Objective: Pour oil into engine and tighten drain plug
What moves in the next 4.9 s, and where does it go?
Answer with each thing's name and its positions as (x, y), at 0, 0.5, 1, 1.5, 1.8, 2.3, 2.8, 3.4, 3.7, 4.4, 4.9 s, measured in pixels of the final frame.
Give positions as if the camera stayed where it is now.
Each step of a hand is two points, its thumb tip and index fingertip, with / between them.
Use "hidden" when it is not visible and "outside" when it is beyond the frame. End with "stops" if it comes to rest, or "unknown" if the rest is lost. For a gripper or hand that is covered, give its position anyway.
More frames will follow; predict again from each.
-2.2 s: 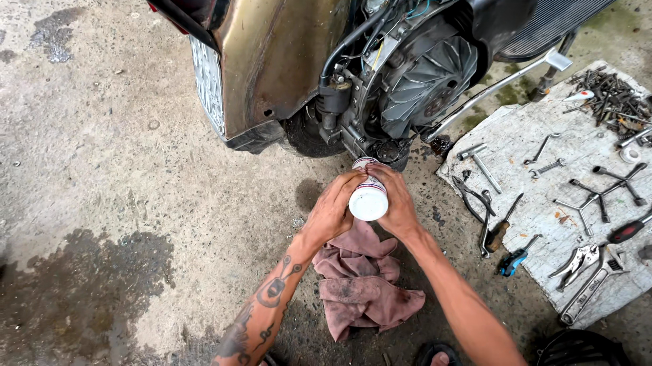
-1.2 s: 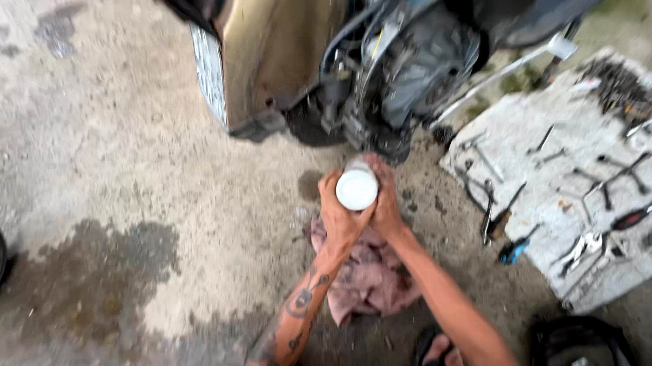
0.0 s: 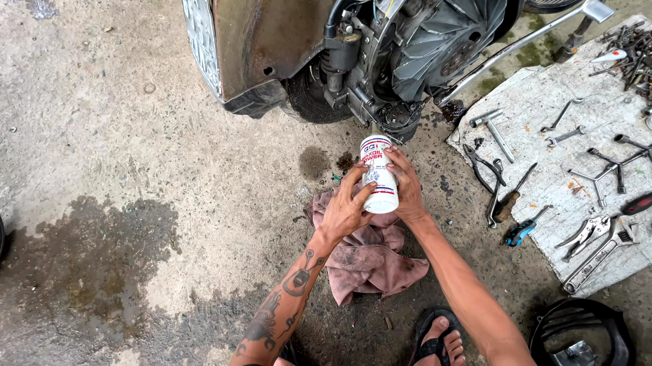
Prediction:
white oil bottle with nozzle: (379, 174) (380, 169) (382, 166) (379, 172) (378, 173) (375, 171) (347, 185) (262, 187) stops
dirty pink rag: (369, 254) (369, 254) (369, 254) (369, 254) (369, 254) (369, 254) (369, 254) (360, 244) (359, 243) (365, 215) (385, 233)
left hand: (380, 205)/(375, 183) (366, 181)/(384, 164) (379, 180)/(384, 163) (357, 157)/(368, 170) (382, 166)/(382, 171) (378, 160)/(378, 170) (351, 189)/(340, 178) (279, 195)/(247, 181) (277, 200)/(241, 195) (333, 204)/(342, 199) (353, 210)/(361, 217)
right hand: (370, 189)/(387, 166) (373, 194)/(384, 158) (380, 166)/(383, 158) (374, 190)/(386, 166) (371, 201)/(386, 169) (372, 195)/(381, 168) (388, 193)/(384, 178) (363, 215)/(368, 211) (367, 216)/(374, 222) (321, 214)/(328, 194) (367, 198)/(366, 192)

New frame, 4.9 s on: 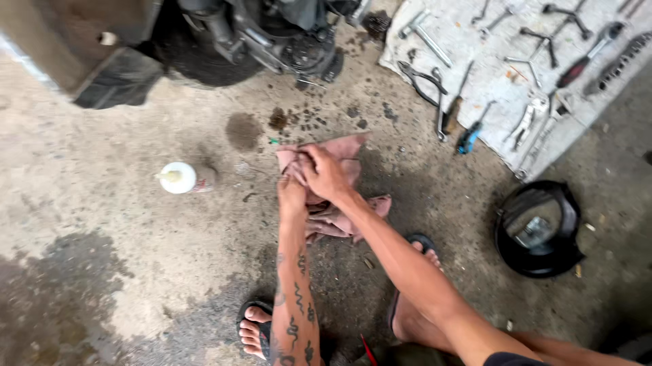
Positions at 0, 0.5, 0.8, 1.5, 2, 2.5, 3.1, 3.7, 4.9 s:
dirty pink rag: (331, 188) (338, 186) (331, 187) (305, 196) (299, 197) stops
small metal drain plug: hidden (402, 149) (395, 143) (282, 75) (270, 71) stops
left hand: (294, 172)/(304, 177) (321, 188)/(308, 185) (309, 184)/(301, 181) (296, 210)/(279, 205) (290, 213)/(278, 207) (290, 216)/(279, 209) (292, 215)/(279, 210) (294, 215)/(279, 209) (288, 216)/(278, 209)
right hand: (298, 159)/(296, 152) (399, 151)/(408, 147) (394, 141)/(399, 140) (279, 85)/(282, 77) (271, 73)/(278, 77) (268, 68)/(275, 76) (272, 68)/(281, 79) (273, 67)/(283, 77) (276, 68)/(277, 78)

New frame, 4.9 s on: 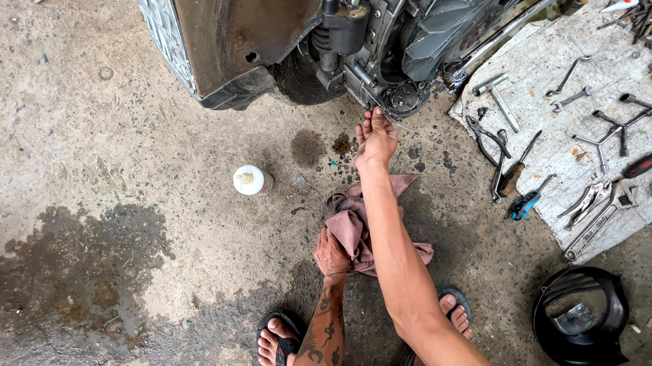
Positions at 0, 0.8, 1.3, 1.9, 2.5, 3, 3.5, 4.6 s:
dirty pink rag: (358, 226) (360, 225) (361, 225) (361, 225) (362, 226) (362, 227) (369, 225) (372, 218)
left hand: (342, 242)/(334, 233) (344, 242)/(336, 231) (345, 242)/(336, 233) (343, 241)/(335, 230) (344, 241)/(337, 231) (346, 240)/(336, 231) (360, 243)/(334, 229) (359, 218)/(350, 210)
right hand: (379, 107)/(377, 115) (381, 109)/(371, 110) (380, 109)/(372, 107) (378, 111)/(376, 106) (381, 111)/(376, 113) (384, 113)/(374, 113) (400, 130)/(391, 140) (364, 196)/(362, 193)

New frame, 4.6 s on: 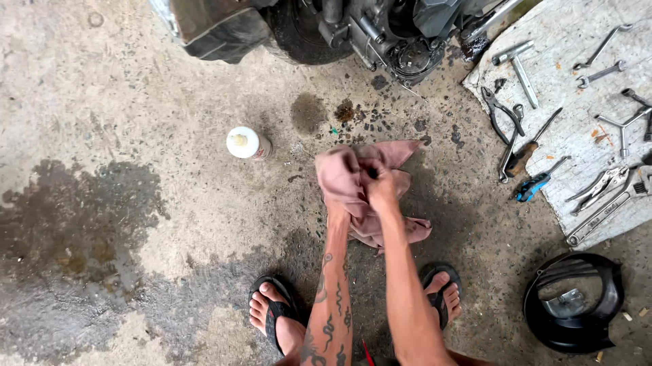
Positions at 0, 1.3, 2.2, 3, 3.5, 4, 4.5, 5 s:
dirty pink rag: (367, 191) (381, 204) (378, 203) (368, 202) (359, 199) stops
small metal drain plug: hidden hidden hidden (377, 178) (378, 86) (375, 73) stops
left hand: (352, 190)/(344, 182) (374, 171)/(373, 168) (368, 175)/(367, 175) (343, 174)/(349, 179) (338, 208)/(321, 193) stops
right hand: (360, 168)/(359, 165) (384, 176)/(392, 170) (372, 181)/(374, 181) (378, 182)/(378, 177) (377, 87)/(382, 88) (374, 70)/(377, 77) (378, 70)/(377, 82) (383, 74)/(377, 80)

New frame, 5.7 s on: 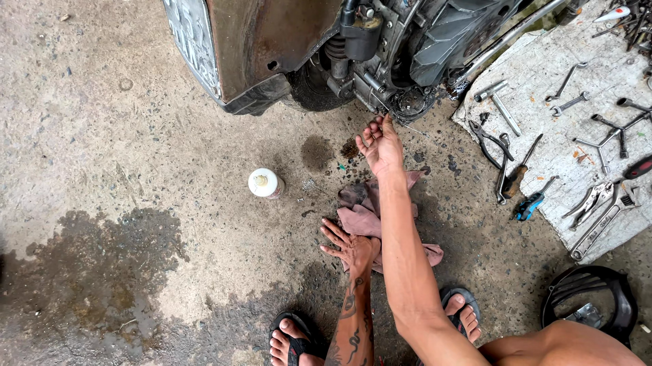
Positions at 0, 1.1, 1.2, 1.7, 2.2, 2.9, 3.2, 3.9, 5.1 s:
left hand: (365, 238)/(342, 220) (373, 239)/(343, 218) (373, 238)/(343, 219) (371, 236)/(345, 220) (352, 153)/(337, 140) (373, 133)/(381, 115) (373, 127)/(381, 112) (378, 129)/(387, 111) (383, 147)/(385, 115)

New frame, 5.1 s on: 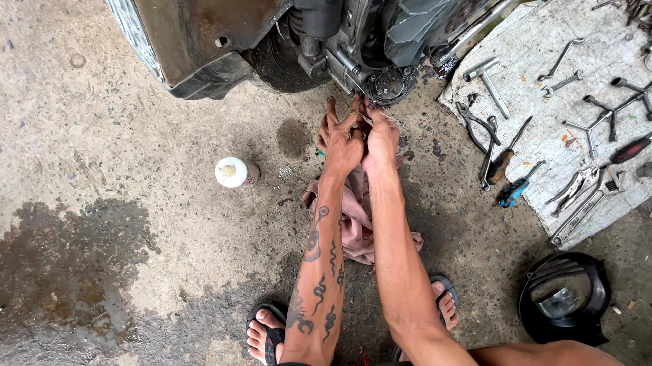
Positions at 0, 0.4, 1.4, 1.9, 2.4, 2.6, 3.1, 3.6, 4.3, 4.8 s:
dirty pink rag: (358, 216) (358, 216) (358, 216) (372, 214) (379, 216) (370, 217) (363, 222) stops
wooden-handled screwdriver: (508, 151) (508, 151) (508, 151) (508, 151) (515, 148) (512, 152) (376, 174) (379, 153) (386, 156) (392, 150)
left hand: (359, 133)/(360, 97) (359, 135)/(359, 100) (356, 152)/(351, 137) (374, 189)/(370, 179) (376, 184)/(375, 174) (358, 173)/(362, 163) (376, 159)/(380, 152) (366, 143)/(362, 120) (365, 136)/(368, 120) (377, 137)/(383, 126)
right hand: (365, 105)/(363, 101) (362, 105)/(362, 104) (379, 137)/(377, 136) (518, 199)/(527, 203) (502, 172)/(514, 178) (510, 167)/(514, 174) (400, 223)/(406, 208) (365, 213)/(383, 202) (375, 215)/(401, 199) (394, 187)/(385, 194)

